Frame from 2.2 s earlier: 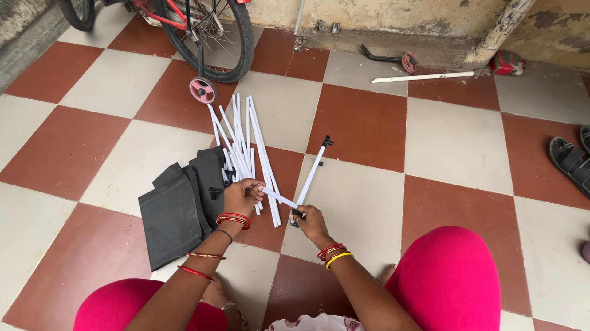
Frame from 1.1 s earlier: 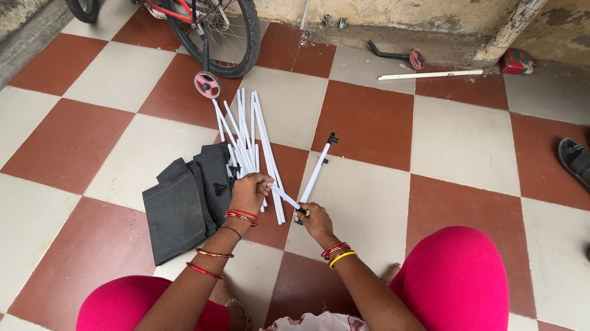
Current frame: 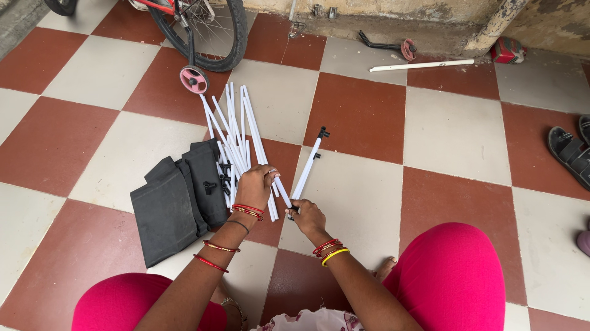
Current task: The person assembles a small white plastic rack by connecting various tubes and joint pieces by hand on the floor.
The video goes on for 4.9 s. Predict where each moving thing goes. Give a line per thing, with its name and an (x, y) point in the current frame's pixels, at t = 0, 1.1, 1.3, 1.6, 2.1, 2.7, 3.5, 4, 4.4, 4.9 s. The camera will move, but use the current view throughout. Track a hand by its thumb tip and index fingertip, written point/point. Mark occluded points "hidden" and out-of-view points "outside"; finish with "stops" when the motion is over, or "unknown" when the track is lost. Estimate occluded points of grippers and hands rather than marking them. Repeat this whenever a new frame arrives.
white tube frame with black joints: (307, 171) (307, 171) (307, 171) (305, 171) (305, 170) (305, 171) (306, 171) (333, 187) (324, 174) (330, 179)
short white tube: (282, 191) (290, 198) (289, 197) (289, 198) (287, 199) (286, 196) (290, 200) (294, 196) (294, 194) (299, 189)
left hand: (276, 172)/(275, 171) (291, 192)/(290, 189) (291, 185)/(287, 190) (291, 187)/(285, 191) (290, 188)/(286, 193) (290, 190)/(285, 194) (291, 198)/(288, 192) (295, 198)/(298, 192) (312, 188)/(295, 199) (308, 196)/(295, 194)

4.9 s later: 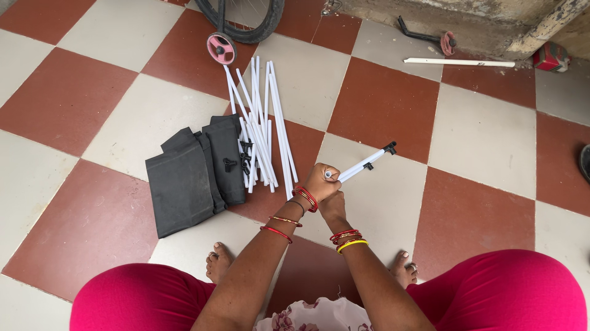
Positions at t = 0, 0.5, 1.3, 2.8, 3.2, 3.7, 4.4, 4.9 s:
white tube frame with black joints: (357, 169) (349, 171) (348, 169) (349, 181) (352, 186) (348, 184) stops
short white tube: (328, 176) (325, 180) (328, 183) (311, 185) (307, 183) (306, 182) (299, 173) (299, 173)
short white tube: hidden hidden hidden (297, 171) (300, 166) (324, 161) (399, 161) (406, 151)
left hand: (336, 184)/(324, 180) (271, 194)/(272, 190) (264, 196)/(264, 189) (318, 176)/(308, 171) (313, 170)/(310, 164) (312, 172)/(312, 150) (299, 159)/(300, 171) (297, 158)/(301, 170)
right hand: (316, 192)/(321, 195) (315, 192)/(313, 188) (315, 194)/(313, 188) (306, 199)/(306, 193) (322, 187)/(325, 178) (323, 168)/(323, 159) (406, 154)/(406, 148) (411, 147)/(411, 143)

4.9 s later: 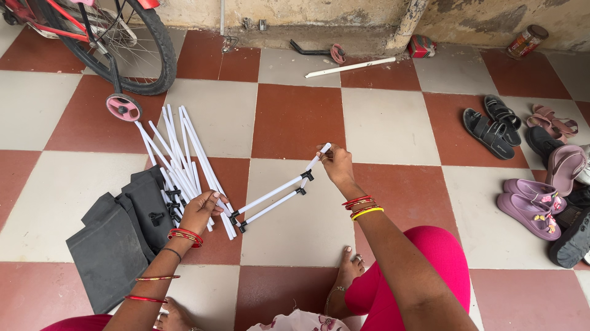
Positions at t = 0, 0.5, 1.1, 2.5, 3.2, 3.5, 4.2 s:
short white tube: (317, 158) (322, 158) (326, 162) (317, 170) stops
left hand: (217, 192)/(226, 202) (215, 191)/(225, 202) (212, 188)/(222, 198) (214, 187)/(225, 195) (216, 189)/(226, 193) (220, 195)/(219, 192) (222, 206)/(217, 201)
right hand: (320, 153)/(320, 149) (327, 151)/(327, 149) (330, 156)/(332, 153) (321, 148)/(320, 159) (318, 157)/(321, 162) (314, 163)/(319, 160) (315, 163)/(314, 161)

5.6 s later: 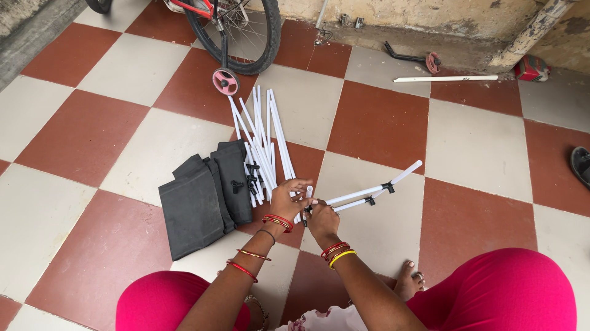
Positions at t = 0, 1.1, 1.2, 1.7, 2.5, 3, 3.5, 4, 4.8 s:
short white tube: (309, 196) (314, 197) (314, 196) (311, 199) (308, 199) (302, 202) (298, 202) stops
black plastic joint connector: (237, 186) (237, 186) (237, 186) (235, 189) (246, 192) (261, 166) (295, 180) (307, 186) (313, 191)
left hand: (315, 200)/(310, 188) (240, 206)/(235, 198) (241, 203)/(237, 195) (249, 196)/(242, 193) (249, 197)/(248, 190) (264, 168)/(264, 164) (289, 181)/(287, 175) (300, 191)/(296, 184) (309, 198)/(305, 188)
right hand: (306, 214)/(311, 207) (305, 212)/(310, 208) (304, 211)/(308, 208) (301, 211)/(304, 205) (305, 217)/(308, 204) (319, 231)/(307, 201) (310, 237)/(305, 201) (302, 252)/(305, 203) (301, 253)/(304, 203)

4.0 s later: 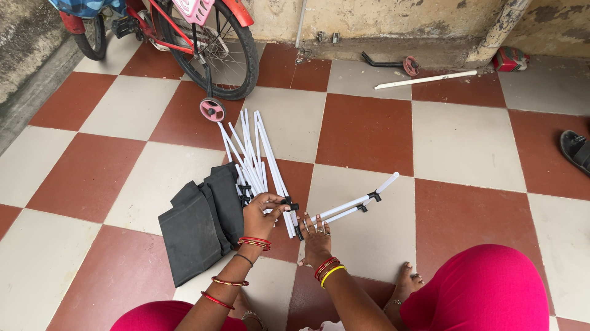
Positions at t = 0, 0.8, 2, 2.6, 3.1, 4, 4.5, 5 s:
left hand: (286, 207)/(282, 201) (295, 213)/(290, 205) (294, 211)/(288, 207) (282, 209)/(296, 201) (291, 205)/(290, 200) (294, 210)/(294, 204) (289, 209)/(294, 203) (288, 215)/(285, 200)

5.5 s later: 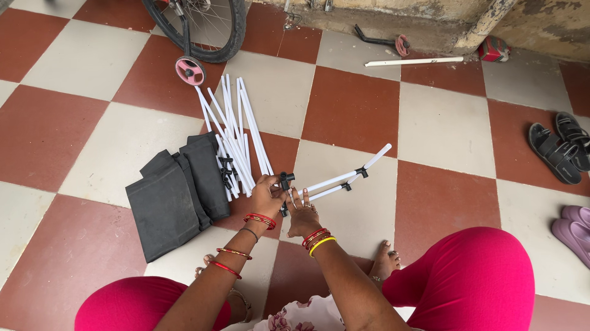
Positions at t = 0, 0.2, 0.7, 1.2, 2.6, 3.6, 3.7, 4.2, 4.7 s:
short white tube: (377, 156) (379, 157) (384, 158) (385, 157) (386, 150) (386, 147) (387, 147) (385, 151) (380, 155)
black plastic joint connector: (286, 180) (287, 178) (292, 174) (298, 174) (305, 176) (302, 174) (302, 174) (297, 176) (289, 174)
short white tube: hidden hidden hidden hidden hidden hidden (243, 190) (249, 190) (265, 159)
left hand: (286, 192)/(286, 181) (283, 190)/(284, 177) (285, 186)/(288, 173) (268, 193)/(270, 188) (252, 196)/(248, 198) (258, 199)/(255, 194) (257, 198)/(254, 193) (252, 194)/(255, 188) (258, 161)/(262, 159)
right hand: (289, 239)/(286, 192) (287, 238)/(286, 192) (289, 234)/(290, 189) (291, 234)/(292, 189) (294, 226)/(292, 184) (293, 225)/(291, 184) (292, 225)/(292, 183) (292, 228)/(291, 186) (297, 226)/(288, 186)

